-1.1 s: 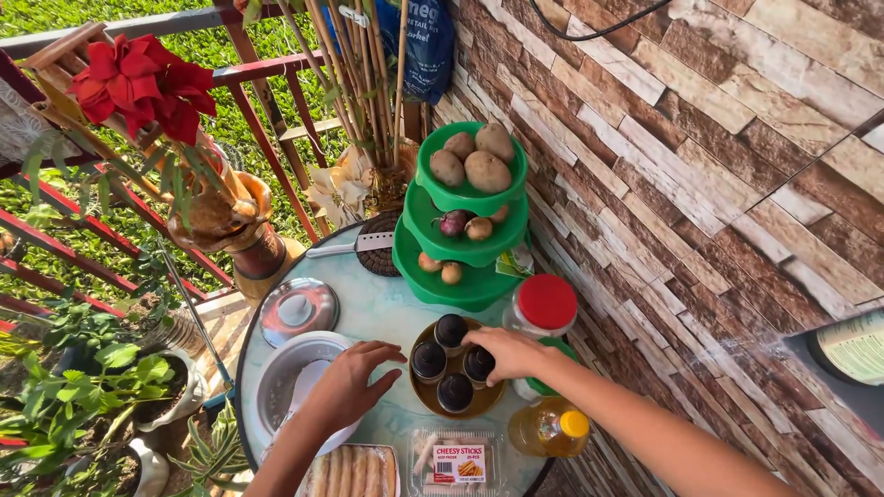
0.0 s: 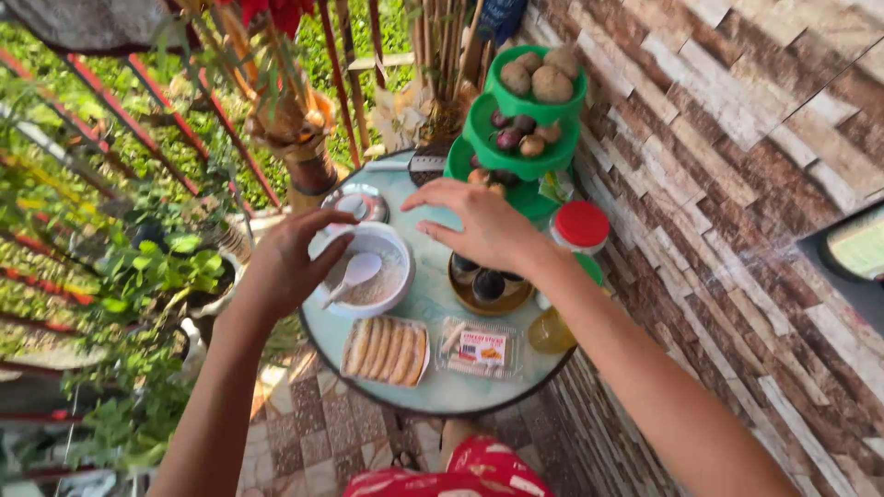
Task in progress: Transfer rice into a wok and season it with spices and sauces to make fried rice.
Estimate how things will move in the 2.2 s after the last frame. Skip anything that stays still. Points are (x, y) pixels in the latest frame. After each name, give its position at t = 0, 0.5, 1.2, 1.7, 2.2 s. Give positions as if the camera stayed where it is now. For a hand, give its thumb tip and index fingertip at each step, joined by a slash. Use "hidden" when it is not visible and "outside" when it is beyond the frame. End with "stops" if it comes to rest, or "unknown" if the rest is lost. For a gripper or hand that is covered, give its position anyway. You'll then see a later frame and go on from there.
left hand: (349, 241)/(349, 225) (290, 334)/(286, 316) outside outside unknown
right hand: (421, 230)/(408, 209) (350, 306)/(321, 289) outside outside unknown

